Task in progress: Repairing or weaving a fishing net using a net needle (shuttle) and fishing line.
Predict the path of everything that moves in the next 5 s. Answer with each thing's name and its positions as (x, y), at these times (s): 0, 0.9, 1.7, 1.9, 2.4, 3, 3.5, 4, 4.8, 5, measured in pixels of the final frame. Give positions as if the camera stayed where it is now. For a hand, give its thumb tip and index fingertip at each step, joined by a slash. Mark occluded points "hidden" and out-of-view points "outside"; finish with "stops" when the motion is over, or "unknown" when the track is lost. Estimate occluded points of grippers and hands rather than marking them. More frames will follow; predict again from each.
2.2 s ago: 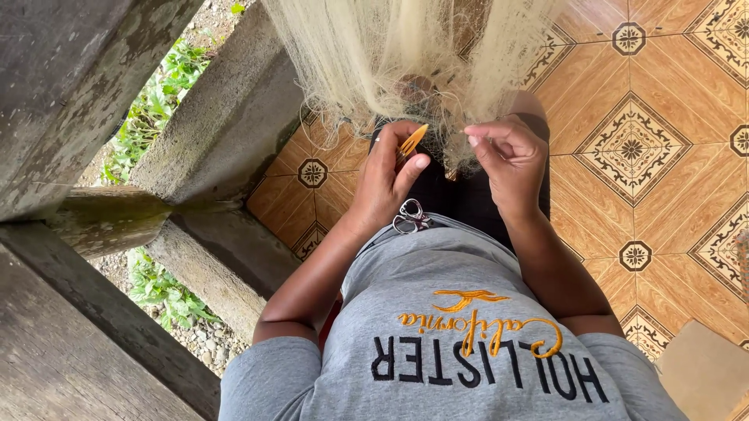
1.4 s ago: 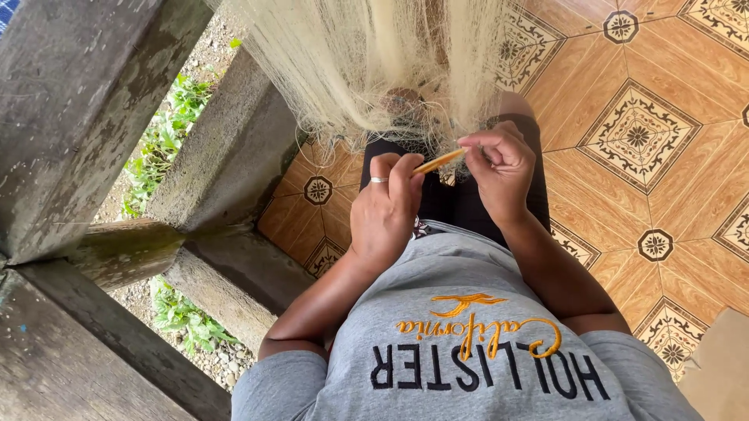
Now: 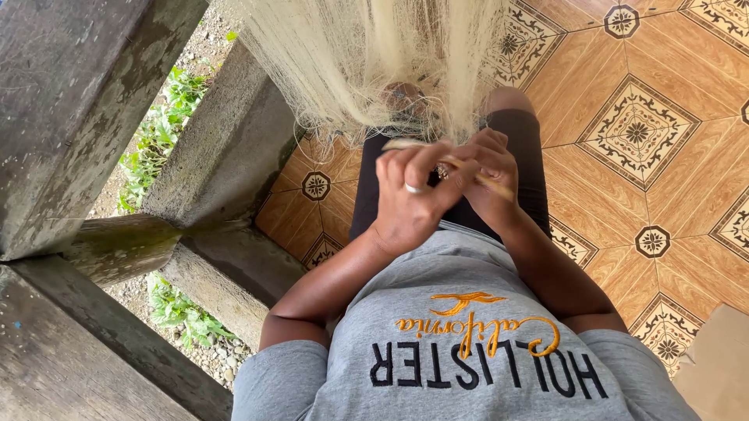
orange net needle: (451, 161) (485, 241) (472, 225) (470, 228) (357, 155) (376, 163) (422, 198) (421, 167) (441, 172) (448, 171)
left hand: (468, 175)/(475, 171) (481, 241)/(502, 238) (475, 233)/(486, 223) (471, 235)/(486, 223) (335, 164)/(331, 160) (355, 153)/(358, 141) (433, 203)/(438, 190) (418, 171)/(426, 159) (441, 177)/(450, 165) (448, 173)/(472, 161)
right hand: (439, 160)/(448, 164) (485, 156)/(451, 152) (460, 149)/(453, 148) (456, 147)/(451, 145) (468, 139)/(460, 141) (483, 125)/(477, 128) (481, 132)/(475, 134) (465, 157)/(460, 156) (454, 177)/(454, 175) (454, 176)/(458, 177)

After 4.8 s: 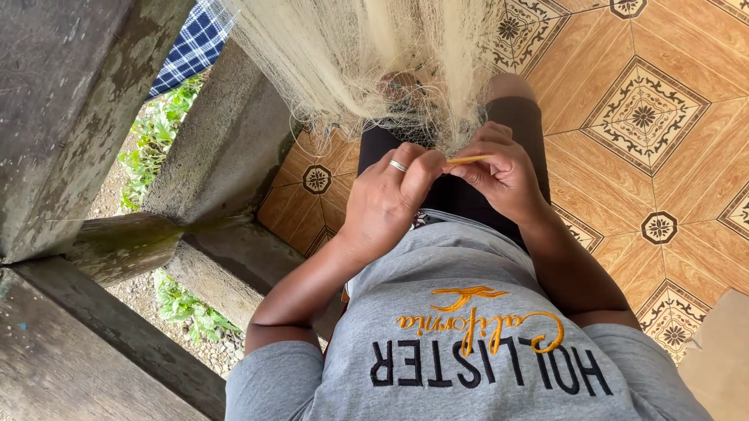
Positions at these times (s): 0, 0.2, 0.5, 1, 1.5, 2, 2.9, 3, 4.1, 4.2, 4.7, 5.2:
orange net needle: (435, 165) (443, 164) (439, 165) (502, 229) (430, 213) (375, 152) (387, 168) (387, 168) (407, 172) (414, 176) (477, 211) (435, 279)
left hand: (435, 170)/(445, 157) (443, 166)/(466, 153) (457, 157)/(474, 158) (532, 263)/(529, 276) (428, 226)/(442, 204) (347, 153)/(338, 152) (409, 162)/(425, 154) (409, 160)/(425, 155) (436, 175)/(441, 157) (443, 179)/(452, 161) (499, 238)/(503, 245) (444, 294)/(462, 288)
right hand: (450, 170)/(450, 168) (450, 169)/(454, 170) (443, 166)/(450, 167) (452, 158)/(447, 159) (462, 158)/(455, 162) (466, 157)/(460, 159) (456, 161)/(454, 164) (456, 161)/(453, 164) (454, 166)/(451, 166) (451, 167)/(452, 168) (451, 157)/(447, 157) (450, 154)/(445, 155)

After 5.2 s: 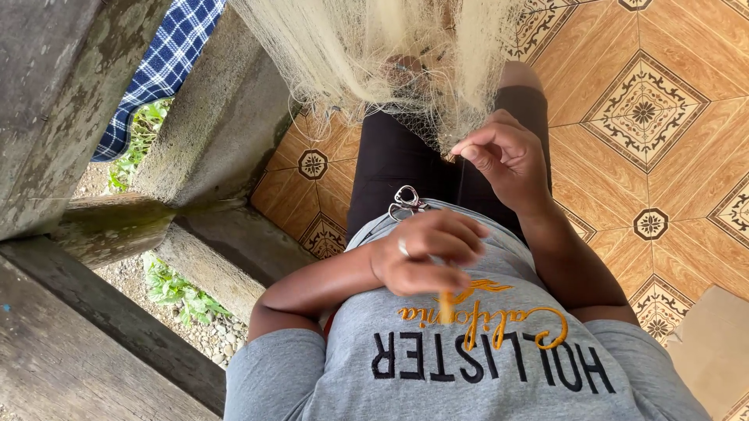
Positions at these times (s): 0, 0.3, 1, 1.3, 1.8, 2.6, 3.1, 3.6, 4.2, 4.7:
orange net needle: (445, 275) (388, 171) (423, 177) (422, 177) (417, 177) (417, 176) (416, 186) (428, 192) (437, 226) (442, 227)
left hand: (454, 291)/(473, 285) (372, 160)/(392, 150) (457, 182)/(446, 162) (453, 178)/(450, 167) (448, 173)/(446, 165) (447, 170)/(446, 164) (421, 184)/(443, 159) (445, 179)/(431, 151) (461, 198)/(444, 172) (465, 196)/(445, 177)
right hand: (462, 148)/(456, 148) (464, 159)/(461, 162) (458, 160)/(456, 158) (457, 162)/(454, 160) (461, 165)/(455, 161) (464, 165)/(458, 164) (467, 160)/(460, 162) (474, 158)/(464, 159) stops

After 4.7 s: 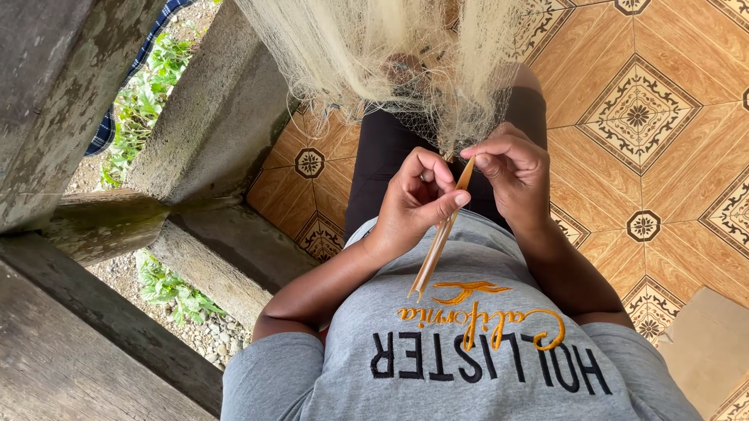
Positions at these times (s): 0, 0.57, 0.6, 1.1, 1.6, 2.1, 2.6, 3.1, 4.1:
orange net needle: (442, 228) (451, 220) (451, 218) (447, 210) (447, 203) (447, 186) (406, 211) (425, 171) (433, 184)
cream fishing net: (386, 58) (386, 59) (386, 59) (384, 58) (386, 55) (398, 50) (401, 52) (396, 55) (390, 60)
left hand: (466, 197)/(446, 178) (467, 194)/(448, 183) (468, 194)/(448, 183) (472, 193)/(450, 188) (471, 193)/(451, 189) (462, 189)/(456, 174) (389, 245)/(377, 233) (428, 174)/(432, 162) (452, 178)/(461, 176)
right hand: (477, 157)/(466, 155) (475, 157)/(466, 154) (475, 157)/(466, 154) (475, 159)/(465, 158) (473, 163)/(465, 161) (463, 169)/(460, 166) (469, 165)/(461, 164) (471, 163)/(465, 161) (462, 163)/(456, 162)

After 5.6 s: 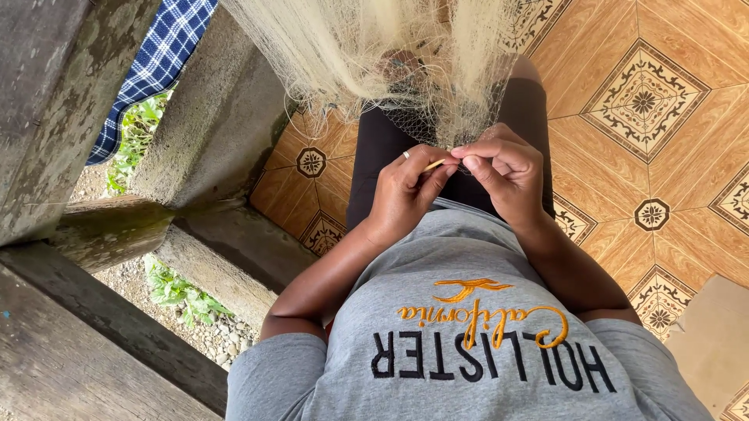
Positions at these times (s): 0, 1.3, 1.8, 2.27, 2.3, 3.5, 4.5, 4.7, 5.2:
orange net needle: (424, 171) (420, 163) (421, 160) (426, 162) (427, 162) (443, 168) (422, 160) (416, 156) (409, 158)
left hand: (455, 166)/(457, 158) (454, 161)/(457, 153) (455, 159)/(456, 153) (459, 160)/(458, 156) (460, 160)/(458, 156) (458, 163)/(459, 151) (443, 154)/(453, 145) (430, 145)/(451, 140) (446, 145)/(442, 148)
right hand: (465, 159)/(458, 150) (487, 143)/(464, 156) (464, 156)/(460, 153) (455, 150)/(455, 149) (453, 150)/(453, 149) (476, 137)/(480, 139) (463, 143)/(471, 147) (465, 148)/(469, 148) (460, 157)/(472, 159)

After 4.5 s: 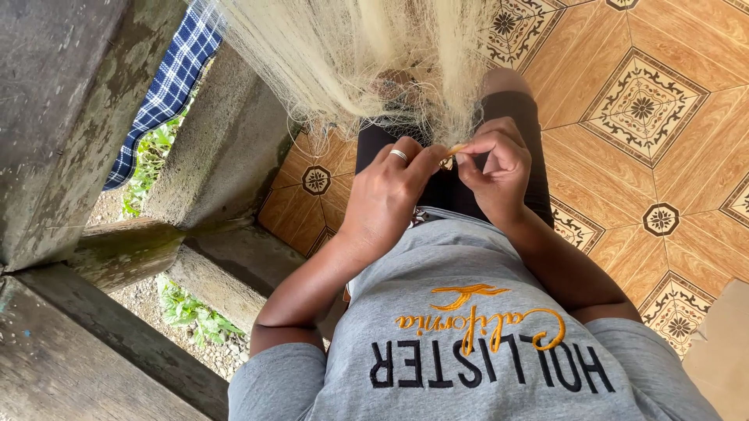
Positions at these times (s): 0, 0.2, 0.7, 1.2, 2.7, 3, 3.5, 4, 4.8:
orange net needle: (412, 167) (405, 163) (398, 166) (398, 168) (405, 170) (405, 171) (406, 170) (416, 175) (450, 156)
cream fishing net: (372, 63) (374, 63) (375, 63) (376, 66) (373, 70) (373, 69) (374, 68) (375, 64) (360, 32)
left hand: (432, 160)/(441, 151) (419, 152)/(439, 146) (433, 151)/(430, 155) (428, 161)/(422, 161) (432, 165)/(420, 167) (431, 166)/(421, 168) (434, 166)/(421, 168) (443, 169)/(433, 173) (484, 163)/(486, 165)
right hand: (453, 149)/(460, 152) (454, 154)/(458, 154) (451, 163)/(462, 164) (462, 161)/(465, 160) (464, 162)/(466, 163) (464, 162)/(467, 163) (464, 162)/(467, 163) (460, 167)/(462, 166) (450, 158)/(458, 157)

